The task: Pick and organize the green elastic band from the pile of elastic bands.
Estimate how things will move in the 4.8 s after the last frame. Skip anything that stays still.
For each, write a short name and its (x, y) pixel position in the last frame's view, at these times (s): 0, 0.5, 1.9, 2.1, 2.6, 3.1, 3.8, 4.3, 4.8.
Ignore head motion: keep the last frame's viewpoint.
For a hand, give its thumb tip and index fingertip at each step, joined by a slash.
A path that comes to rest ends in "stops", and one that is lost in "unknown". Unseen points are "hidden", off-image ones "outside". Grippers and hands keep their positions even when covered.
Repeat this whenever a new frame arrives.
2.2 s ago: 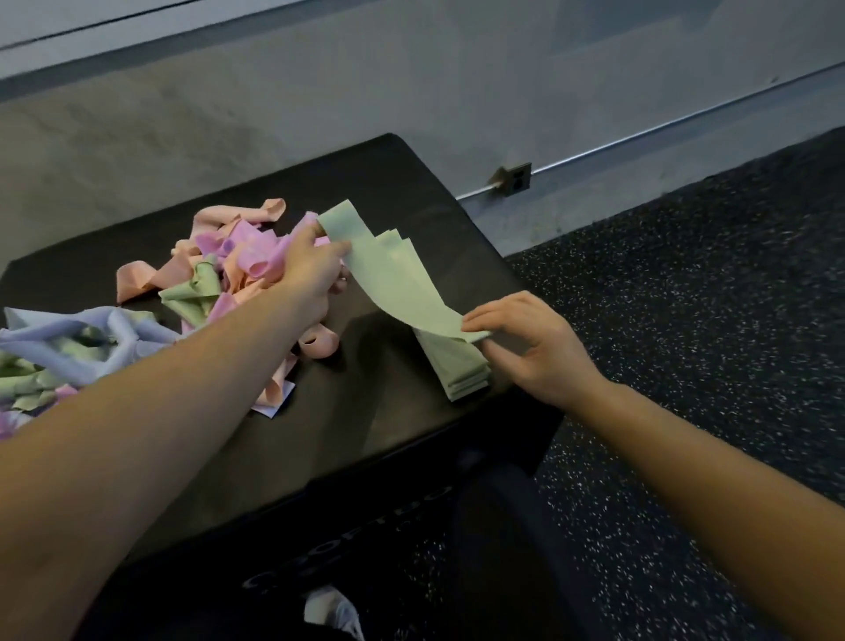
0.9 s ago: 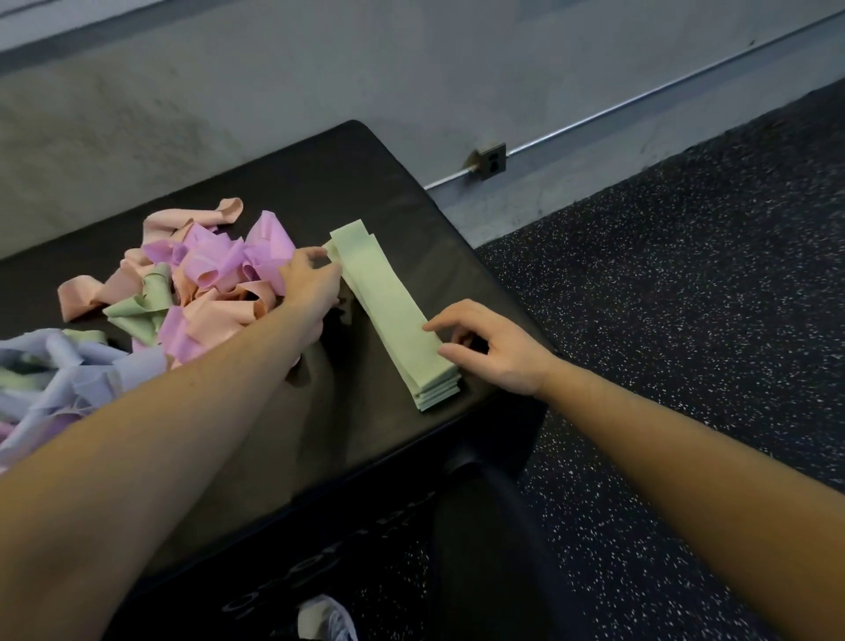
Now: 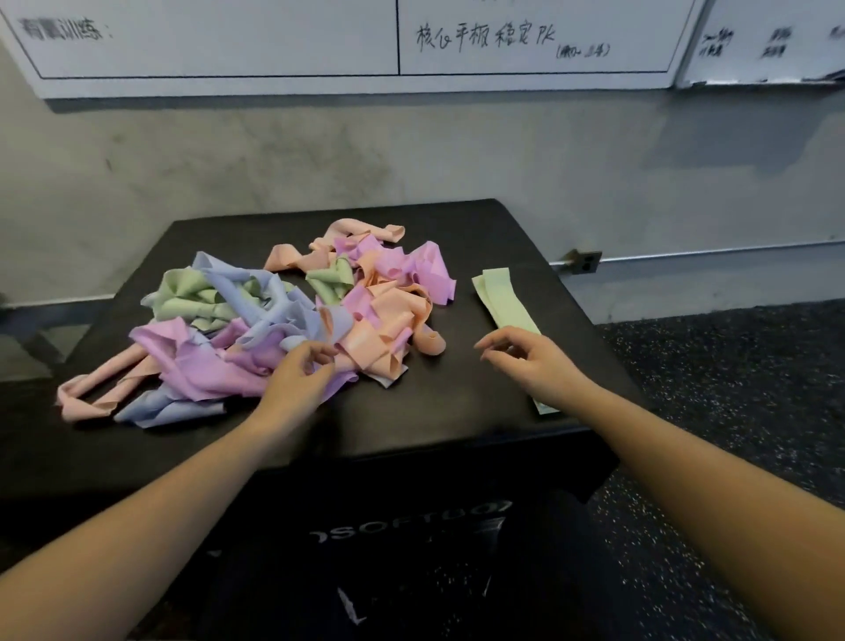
green elastic band: (188, 291) (188, 291) (221, 294) (227, 286) (322, 299) (395, 354) (396, 350) (421, 376) (440, 401)
left hand: (330, 369)/(336, 359) (204, 377)/(205, 361) (208, 389)/(197, 368) (212, 387)/(203, 366) (209, 315)/(213, 307) (371, 388)/(343, 336) (303, 308)/(322, 310) (353, 380)/(346, 390) (448, 394)/(439, 371)
right hand: (487, 355)/(478, 352) (355, 354)/(339, 357) (208, 304)/(193, 293) (212, 272)/(189, 258) (276, 310)/(260, 290) (369, 368)/(363, 378) (443, 418)/(455, 412) (464, 388)/(462, 393) (443, 410)/(444, 396)

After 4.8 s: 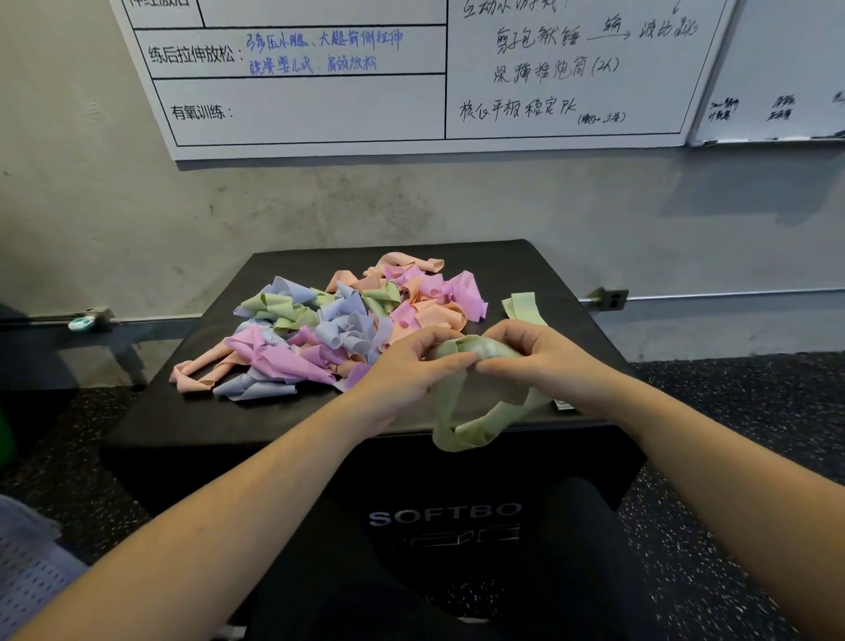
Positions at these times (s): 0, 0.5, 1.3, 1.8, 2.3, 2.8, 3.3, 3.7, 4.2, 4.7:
green elastic band: (473, 386) (465, 369) (446, 376) (458, 397) (460, 391) (471, 411) (437, 367) (440, 373) (461, 387) (444, 383)
left hand: (480, 351)/(474, 340) (450, 330)/(448, 329) (456, 324)/(451, 321) (451, 318)/(450, 320) (452, 312)/(459, 328) (462, 376)/(472, 374) (417, 351)/(425, 342) (408, 359)/(417, 346) (410, 358)/(410, 343) (400, 365)/(406, 350)
right hand: (476, 365)/(477, 358) (497, 368)/(494, 355) (470, 386)/(453, 385) (458, 362)/(462, 363) (453, 379)/(447, 381) (460, 370)/(455, 361) (445, 437)/(457, 403) (474, 421)/(492, 419) (507, 390)/(520, 388) (491, 393)/(483, 378)

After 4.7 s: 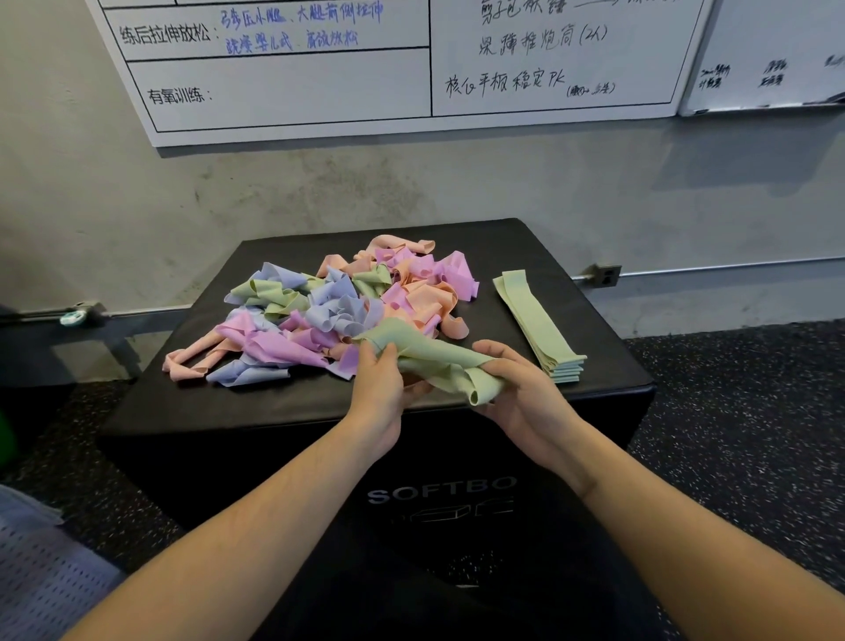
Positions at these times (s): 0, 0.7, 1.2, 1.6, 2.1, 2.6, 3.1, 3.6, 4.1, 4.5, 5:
green elastic band: (433, 359) (434, 358) (427, 383) (408, 352) (448, 357) (463, 329) (514, 301) (526, 317) (525, 332) (528, 302) (528, 302)
left hand: (389, 344)/(395, 328) (391, 333)/(399, 318) (381, 343)/(380, 328) (386, 326)/(409, 322) (432, 305)/(445, 293) (437, 271)/(441, 265) (490, 255)/(489, 247) (514, 266)/(510, 263) (500, 285)/(494, 279) (489, 283)/(489, 279) (366, 317)/(371, 315)
right hand: (479, 367)/(470, 352) (493, 379)/(478, 372) (463, 432)/(467, 411) (464, 387)/(473, 370) (457, 374)/(457, 379) (520, 373)/(514, 350) (580, 363)/(568, 340) (585, 344)/(573, 334) (571, 349)/(561, 353) (548, 329)/(541, 331) (457, 333)/(446, 331)

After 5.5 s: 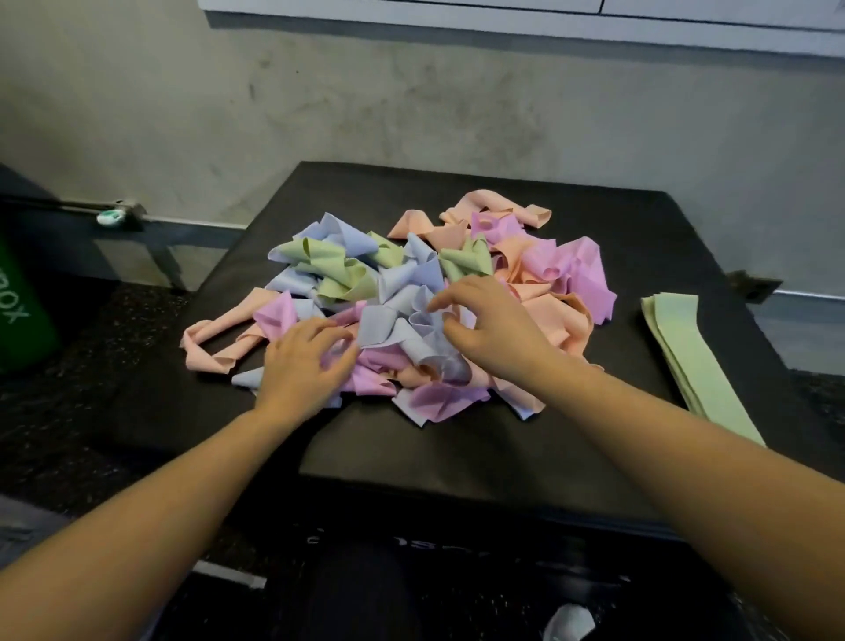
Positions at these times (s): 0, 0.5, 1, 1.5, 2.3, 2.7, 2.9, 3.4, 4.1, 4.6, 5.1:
green elastic band: (327, 267) (321, 267) (327, 284) (373, 256) (494, 427) (542, 469) (568, 500) (631, 530) (678, 516) (704, 588) (661, 538)
left hand: (355, 347)/(350, 342) (343, 351)/(340, 349) (344, 352)/(341, 345) (344, 334)/(341, 317) (454, 362)/(463, 355) (551, 420)/(555, 397) (634, 496)/(600, 421) (654, 611)/(693, 547) outside (758, 512)/(739, 476) (664, 475)/(653, 465)
right hand: (443, 318)/(428, 309) (325, 302)/(316, 239) (340, 294)/(336, 289) (403, 266)/(384, 267) (550, 530)/(559, 430) (634, 521)/(592, 489) (629, 574)/(617, 494) (782, 499)/(761, 502) (781, 499)/(760, 475) (826, 509)/(815, 514) (747, 552)/(816, 555)

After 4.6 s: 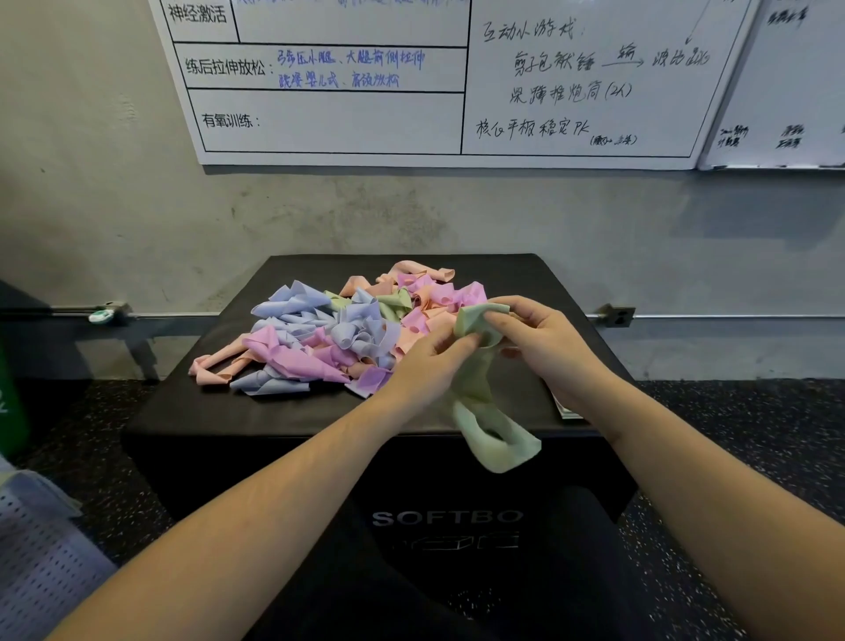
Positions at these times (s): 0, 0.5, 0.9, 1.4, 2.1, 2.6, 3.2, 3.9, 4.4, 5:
green elastic band: (483, 386) (474, 381) (472, 386) (465, 379) (468, 359) (509, 356) (525, 373) (554, 351) stops
left hand: (482, 334)/(483, 329) (465, 345)/(469, 351) (460, 336)/(462, 332) (430, 325)/(452, 325) (443, 301)/(447, 292) (505, 294)/(497, 286) (533, 305)/(524, 299) (494, 306)/(499, 300) (393, 337)/(394, 331) (373, 345)/(365, 332)
right hand: (488, 315)/(476, 311) (481, 350)/(511, 351) (477, 374)/(491, 352) (482, 390)/(478, 392) (539, 402)/(532, 387) (588, 406)/(579, 389) (597, 389)/(585, 386) (569, 361)/(563, 370) (478, 352)/(469, 348) (398, 311)/(390, 303)

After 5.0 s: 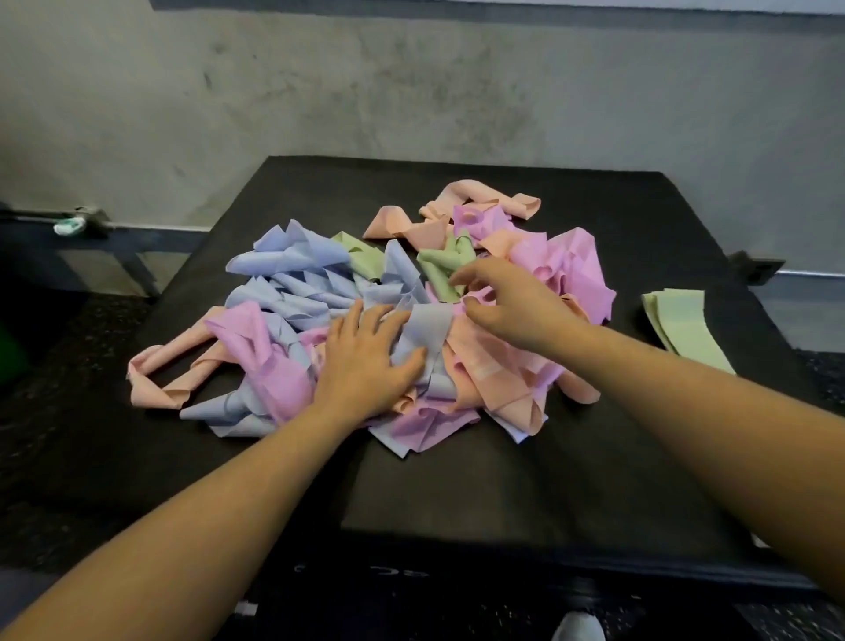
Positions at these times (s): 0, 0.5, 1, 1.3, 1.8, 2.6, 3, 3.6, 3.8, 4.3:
green elastic band: (446, 266) (440, 260) (476, 237) (524, 284) (590, 470) (582, 623) outside (643, 625) outside outside
left hand: (416, 352)/(402, 315) (415, 350)/(404, 317) (418, 342)/(408, 301) (449, 291)/(446, 244) (587, 457)/(574, 386) (531, 518)/(497, 465) (518, 567)/(584, 520) (555, 558)/(568, 547) (575, 567)/(571, 543) (522, 531)/(497, 488)
right hand: (463, 299)/(448, 279) (436, 283)/(448, 276) (494, 230)/(483, 214) (556, 275)/(552, 248) (665, 491)/(659, 427) outside outside outside outside outside

